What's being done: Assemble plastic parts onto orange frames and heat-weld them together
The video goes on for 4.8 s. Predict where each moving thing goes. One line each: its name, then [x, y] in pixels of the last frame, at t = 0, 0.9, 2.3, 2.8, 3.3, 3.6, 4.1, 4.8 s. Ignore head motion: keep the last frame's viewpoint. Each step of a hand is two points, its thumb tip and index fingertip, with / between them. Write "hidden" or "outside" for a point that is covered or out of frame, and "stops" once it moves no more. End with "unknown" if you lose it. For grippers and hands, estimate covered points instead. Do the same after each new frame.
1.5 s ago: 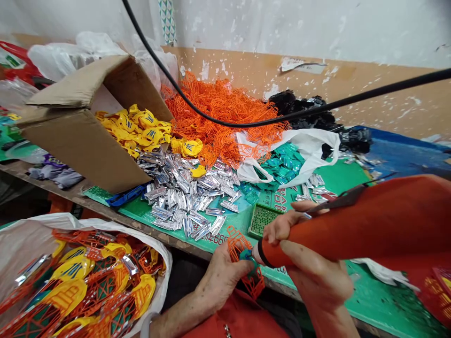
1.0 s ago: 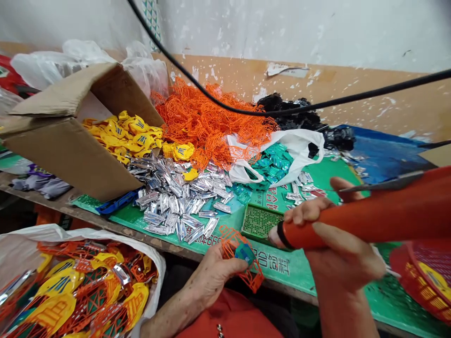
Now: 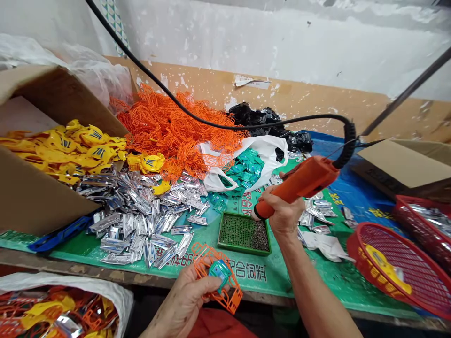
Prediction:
orange electric screwdriver: [296, 186] [300, 185] [294, 235] hidden [309, 186] [299, 184] [294, 186] [307, 237]
orange lattice frame with teal piece: [218, 276] [214, 271] [210, 273] [211, 275] [214, 268] stops
left hand: [223, 279]/[227, 266] [220, 272]/[220, 256] [218, 270]/[219, 258] [218, 274]/[218, 261] [221, 270]/[222, 259] [222, 266]/[222, 254] [221, 268]/[220, 257] [213, 259]/[215, 253]
right hand: [265, 192]/[270, 193] [268, 191]/[274, 190] [256, 246]/[270, 209] [254, 252]/[269, 210] [272, 192]/[278, 193] [267, 192]/[272, 192] [263, 192]/[272, 184] [281, 239]/[287, 193]

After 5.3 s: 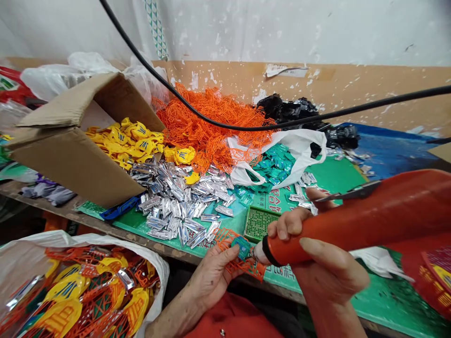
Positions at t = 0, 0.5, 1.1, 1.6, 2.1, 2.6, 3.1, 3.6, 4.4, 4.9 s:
orange electric screwdriver: hidden hidden hidden [429, 183] [404, 171] [385, 173] stops
orange lattice frame with teal piece: [240, 253] [240, 255] [238, 255] [240, 253] [238, 261] [213, 284] [186, 265] [205, 253] [214, 237] [223, 237]
silver plastic part: hidden hidden hidden hidden hidden hidden [212, 226] [218, 247] [218, 253] [233, 254]
left hand: [243, 247]/[244, 240] [243, 248]/[243, 243] [244, 246]/[244, 241] [241, 253]/[241, 241] [239, 289]/[242, 298] [216, 286]/[222, 277] [191, 247]/[193, 239] [209, 256]/[212, 235] [214, 248]/[226, 237] [226, 269]/[242, 250]
right hand: [304, 238]/[318, 197] [298, 240]/[312, 200] [281, 248]/[296, 206] [309, 192]/[310, 197] [329, 188]/[422, 166] [216, 234]/[213, 234] [215, 231]/[210, 235] [218, 252]/[217, 234] [222, 252]/[223, 242] [234, 262]/[235, 253]

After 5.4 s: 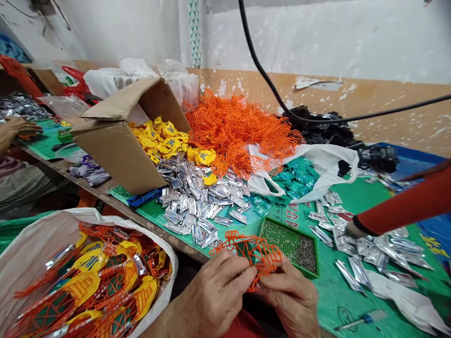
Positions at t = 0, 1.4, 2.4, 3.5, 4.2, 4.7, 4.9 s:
orange lattice frame with teal piece: [248, 255] [249, 258] [255, 265] [259, 270] [246, 265] [250, 274] [239, 263]
silver plastic part: hidden [254, 281] [266, 290] [263, 296] [254, 279] [257, 267] [244, 252]
left hand: [239, 284]/[261, 273] [248, 280]/[252, 282] [257, 291]/[258, 290] [261, 295]/[261, 302] [246, 292]/[244, 292] [255, 273]/[260, 289] [253, 258]/[260, 257]
right hand: [259, 293]/[263, 286] [264, 285]/[260, 281] [265, 289]/[268, 291] [265, 293]/[271, 299] [255, 279]/[260, 291] [263, 267]/[266, 241] [436, 238]/outside

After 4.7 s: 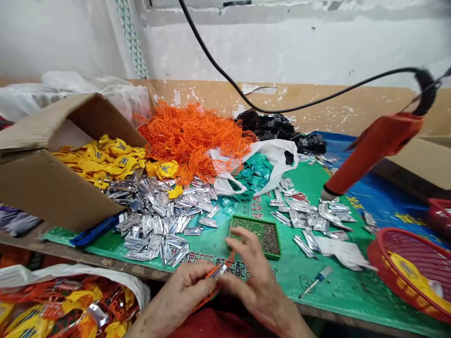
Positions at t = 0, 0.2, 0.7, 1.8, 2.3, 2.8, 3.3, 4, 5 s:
orange electric screwdriver: [369, 153] [369, 153] [334, 140] [289, 183] [289, 184] [288, 183] [286, 185] [275, 198] [268, 200]
orange lattice frame with teal piece: [215, 280] [204, 272] [211, 272] stops
silver plastic part: [221, 270] [209, 259] [215, 259] [216, 257] stops
left hand: [220, 277]/[228, 290] [216, 263]/[226, 258] [223, 261]/[231, 260] [224, 259]/[233, 254] [225, 257]/[235, 254] [226, 258]/[236, 258] [223, 261]/[231, 258] [225, 262]/[232, 263] [224, 263]/[234, 262]
right hand: [226, 268]/[225, 242] [338, 201]/[390, 187] [301, 166]/[309, 154] [259, 197]/[270, 181] [259, 197]/[270, 181] [260, 198]/[268, 185] [255, 200]/[265, 189] [239, 222]/[255, 179] [230, 227]/[247, 187]

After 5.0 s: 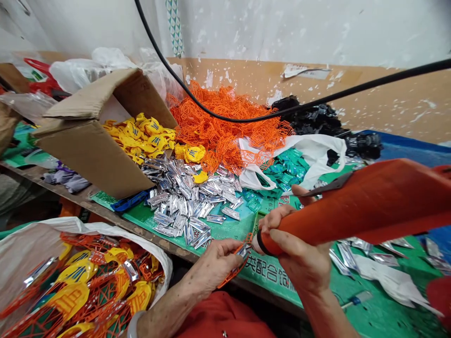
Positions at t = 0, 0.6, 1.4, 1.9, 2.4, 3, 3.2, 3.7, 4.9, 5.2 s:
orange electric screwdriver: [349, 209] [354, 215] [352, 191] [346, 193] [359, 192] [379, 225] [366, 224] [359, 227] [362, 238] [360, 238]
orange lattice frame with teal piece: [237, 263] [235, 262] [238, 258] [239, 258] [239, 256] [239, 258] [240, 259] [241, 259] [242, 252] [242, 253]
left hand: [250, 259]/[259, 259] [250, 262]/[254, 261] [250, 253]/[252, 251] [250, 253]/[251, 250] [247, 254]/[251, 252] [245, 278]/[255, 250] [247, 272]/[255, 247] [252, 272]/[257, 248] [253, 268]/[255, 261] [256, 270]/[256, 256]
right hand: [272, 227]/[296, 186] [264, 231]/[289, 195] [295, 201]/[303, 197] [292, 201]/[301, 197] [300, 201]/[307, 199] [305, 242]/[327, 195] [303, 244]/[324, 200] [294, 244]/[311, 198] [285, 245]/[313, 201] [283, 243]/[312, 201]

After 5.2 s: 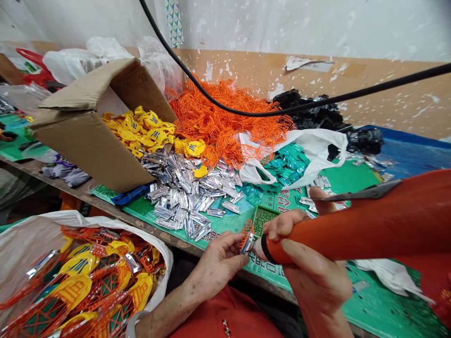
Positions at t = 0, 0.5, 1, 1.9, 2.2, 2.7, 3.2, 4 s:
orange electric screwdriver: [363, 223] [359, 226] [363, 234] [431, 153] stops
orange lattice frame with teal piece: [242, 245] [241, 251] [243, 244] [240, 231] [237, 230] [232, 222] [232, 219] [232, 216]
silver plastic part: [248, 243] [246, 244] [246, 245] [244, 236] [245, 238] [249, 231] stops
left hand: [256, 260]/[256, 248] [257, 261]/[257, 249] [251, 257]/[254, 255] [241, 263]/[251, 230] [240, 263]/[254, 234] [237, 254]/[254, 242] [237, 251]/[253, 244] [242, 244]/[253, 239]
right hand: [284, 233]/[313, 192] [281, 237]/[306, 194] [267, 241]/[297, 202] [252, 251]/[261, 226] [245, 251]/[243, 232] [246, 247]/[247, 236] [246, 244]/[245, 234] [250, 249]/[243, 234]

